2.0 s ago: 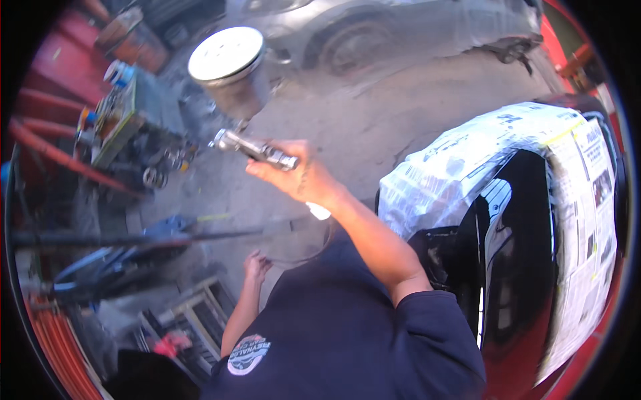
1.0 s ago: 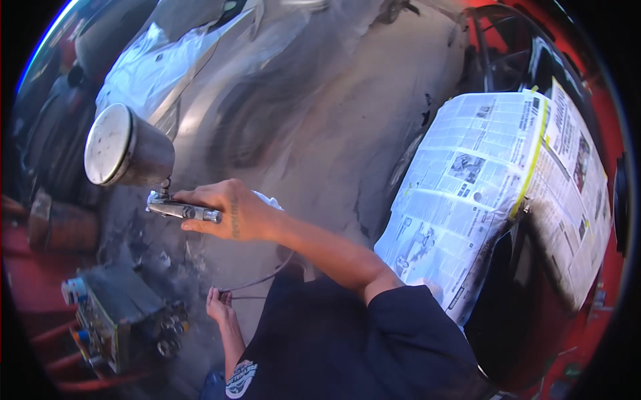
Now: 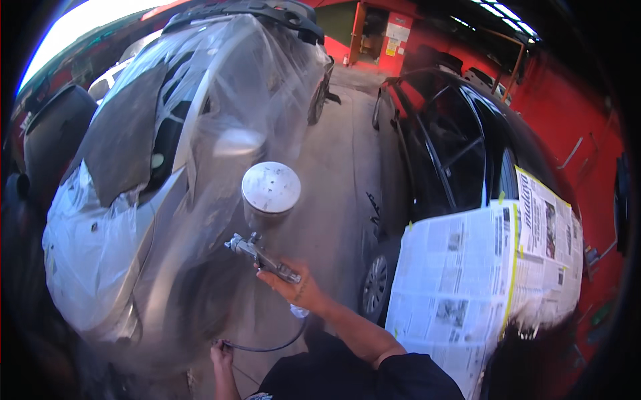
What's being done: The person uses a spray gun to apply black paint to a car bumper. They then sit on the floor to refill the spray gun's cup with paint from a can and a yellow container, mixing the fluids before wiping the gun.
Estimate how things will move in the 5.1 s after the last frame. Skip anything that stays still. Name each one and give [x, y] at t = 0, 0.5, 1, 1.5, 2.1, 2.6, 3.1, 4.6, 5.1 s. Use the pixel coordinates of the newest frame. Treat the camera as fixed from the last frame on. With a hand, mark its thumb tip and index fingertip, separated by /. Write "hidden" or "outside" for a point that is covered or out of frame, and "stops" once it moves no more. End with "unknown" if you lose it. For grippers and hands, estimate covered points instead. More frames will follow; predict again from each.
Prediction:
metal spray gun with cup: [258, 240] [334, 125] [359, 85] [390, 85] [399, 61] [400, 56] [391, 50] [377, 41] [377, 42]
long air hose: [270, 349] [312, 244] [334, 167] [374, 143] [383, 101] [381, 84] [380, 75] [375, 60] [373, 60]
round white cup lid: [271, 187] [357, 92] [377, 65] [401, 75] [410, 52] [410, 51] [400, 44] hidden hidden
left hand: [222, 341]/[221, 340] [259, 253]/[254, 252] [295, 188]/[294, 189] [333, 161]/[332, 162] [352, 118]/[349, 120] [355, 98]/[354, 98] [359, 91]/[356, 93] [369, 77]/[368, 78] [369, 73]/[367, 74]
right hand: [263, 275]/[262, 266] [329, 143]/[327, 141] [353, 94]/[352, 95] [388, 88]/[388, 87] [396, 64]/[396, 66] [397, 59]/[397, 60] [390, 52]/[390, 52] [377, 42]/[376, 42] [376, 41]/[373, 42]

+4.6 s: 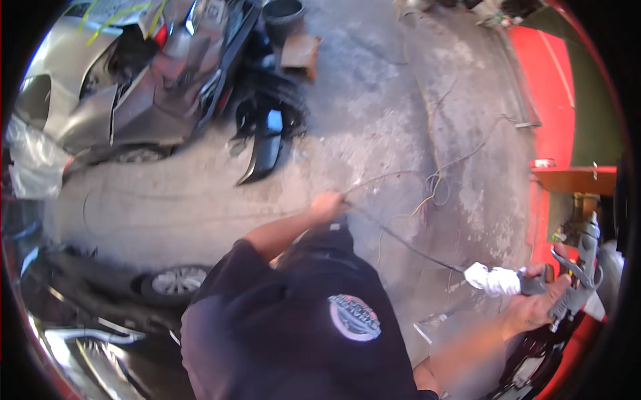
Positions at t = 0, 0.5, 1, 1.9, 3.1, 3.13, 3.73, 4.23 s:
metal spray gun with cup: [581, 270] [583, 244] [558, 168] [506, 91] outside outside outside outside
long air hose: [406, 243] [483, 222] [571, 209] [489, 134] outside outside outside outside
round white cup lid: hidden hidden hidden [522, 83] outside outside outside outside
left hand: [347, 209]/[342, 206] [436, 206]/[429, 201] [543, 205]/[539, 201] [383, 114]/[379, 110] [369, 8]/[368, 8] [368, 7]/[367, 7] outside outside
right hand: [569, 275]/[573, 259] [589, 238]/[587, 219] [598, 243]/[598, 232] [503, 104]/[502, 99] outside outside outside outside

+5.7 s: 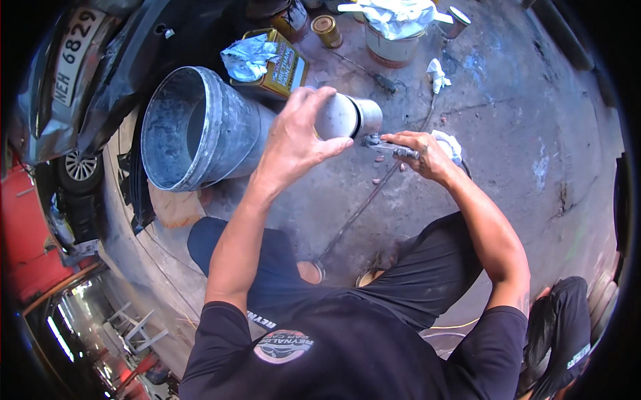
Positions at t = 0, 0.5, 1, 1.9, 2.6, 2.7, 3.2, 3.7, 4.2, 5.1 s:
metal spray gun with cup: [373, 136] [383, 121] [394, 113] [397, 111] [399, 111] [402, 112] [405, 115] [411, 122] [405, 120] [391, 87]
long air hose: [467, 172] hidden hidden [465, 204] [464, 209] [465, 210] [463, 214] [461, 218] stops
round white cup lid: [337, 117] [292, 134] [308, 133] stops
white paper paint strainer: [306, 97] [306, 97] [306, 97] [308, 97] [336, 148] stops
small open can of black paint: [318, 107] [318, 107] [318, 107] [318, 107] [318, 107] [318, 107] [318, 102] [338, 88] [336, 90] [324, 90]
flat stirring stick: hidden hidden hidden hidden [317, 85] [317, 85] [317, 85] [329, 71] [332, 80] [313, 72]
left hand: [346, 143]/[331, 92] [284, 141]/[291, 123] [315, 144]/[300, 122] [306, 101]/[302, 94] [337, 146]/[325, 138] [327, 134]/[312, 117] [316, 111]/[311, 79] [349, 93]/[319, 66] [343, 101]/[324, 70] [320, 70]/[320, 70]
right hand: [398, 159]/[384, 138] [407, 148]/[395, 126] [413, 145]/[403, 121] [414, 144]/[406, 119] [417, 144]/[409, 120] [418, 145]/[411, 121] [421, 148]/[416, 123] [426, 152]/[420, 129] [422, 150]/[415, 126] [416, 118]/[405, 99]

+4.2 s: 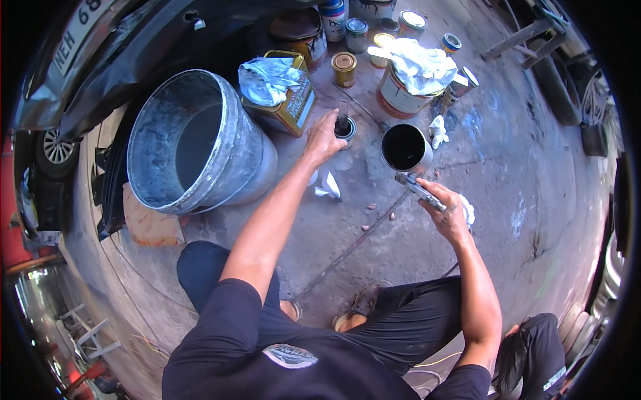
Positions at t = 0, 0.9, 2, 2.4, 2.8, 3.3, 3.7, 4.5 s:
metal spray gun with cup: [411, 174] [399, 139] [393, 130] stops
long air hose: [451, 269] [450, 271] [490, 221] [494, 224] [496, 227] [497, 227] [497, 231] [490, 236]
flat stirring stick: [342, 120] [330, 110] [321, 103] stops
left hand: [346, 143]/[335, 109] [336, 109]/[335, 108] [327, 103]/[327, 102] [329, 104]/[329, 103] [327, 104]/[329, 104] [329, 103]/[330, 100] stops
right hand: [422, 204]/[420, 181] [418, 172]/[410, 152] [414, 158]/[411, 141] [419, 160]/[415, 140] [423, 160]/[417, 136] [423, 158]/[417, 135] [424, 161]/[418, 137] [419, 163]/[415, 140]

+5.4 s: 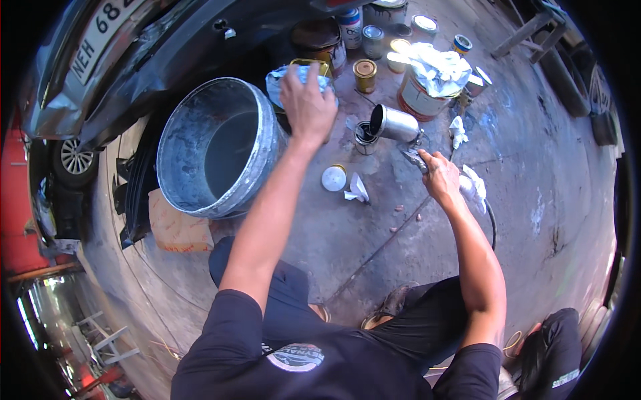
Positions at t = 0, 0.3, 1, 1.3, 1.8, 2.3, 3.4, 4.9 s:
metal spray gun with cup: [411, 142] [408, 145] [398, 149] [397, 163] [417, 143] [414, 140] [433, 148] [432, 159]
long air hose: [493, 225] [484, 220] [480, 237] [477, 246] [473, 260] [471, 265] hidden hidden
small open can of black paint: [366, 137] [366, 137] [366, 137] [366, 137] [366, 137] [366, 137] [366, 137] [374, 111]
light blue rag: [283, 84] [295, 79] [384, 88] [403, 101] [326, 157] [341, 191] stops
yellow rectangular thinner can: [311, 80] [311, 80] [311, 80] [311, 80] [311, 80] [321, 101] [296, 92] [296, 92]
left hand: [327, 89]/[316, 70] [303, 88]/[293, 77] [361, 98]/[366, 89] [375, 107]/[388, 94] [317, 167]/[320, 155] [320, 96]/[294, 67] [357, 123]/[358, 81] [373, 110]/[376, 86]
right hand: [428, 171]/[420, 152] [424, 175]/[417, 156] [408, 185]/[406, 159] [414, 195]/[408, 173] [428, 181]/[423, 161] [423, 180]/[420, 160] [437, 179]/[435, 159] [439, 192]/[439, 174]

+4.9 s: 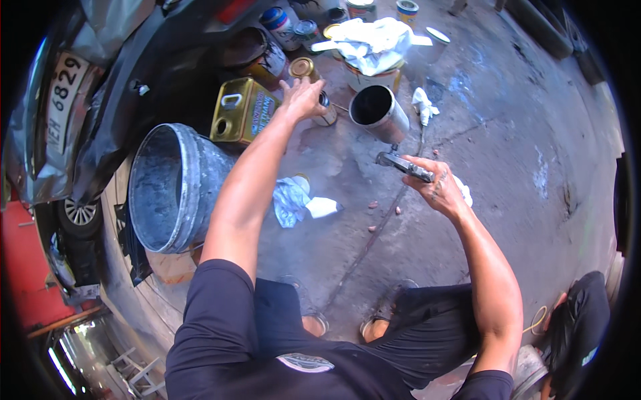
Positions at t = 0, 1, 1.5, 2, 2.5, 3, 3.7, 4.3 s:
metal spray gun with cup: [393, 145] [372, 143] [371, 153] [383, 170] [401, 184] [409, 186] [409, 187] [389, 182]
yellow rectangular thinner can: [243, 112] [268, 123] [281, 141] [300, 144] [320, 156] [321, 159] [323, 158] [312, 148]
left hand: [324, 107]/[322, 81] [269, 129]/[241, 94] [281, 154]/[260, 108] [297, 172]/[302, 123] [325, 174]/[348, 137] [349, 168]/[360, 147] [354, 168]/[366, 147] [312, 168]/[335, 135]
right hand: [408, 182]/[404, 160] [388, 178]/[383, 157] [390, 184]/[383, 164] [402, 200]/[393, 181] [419, 212]/[410, 194] [428, 213]/[419, 197] [427, 214]/[419, 197] [410, 209]/[399, 192]

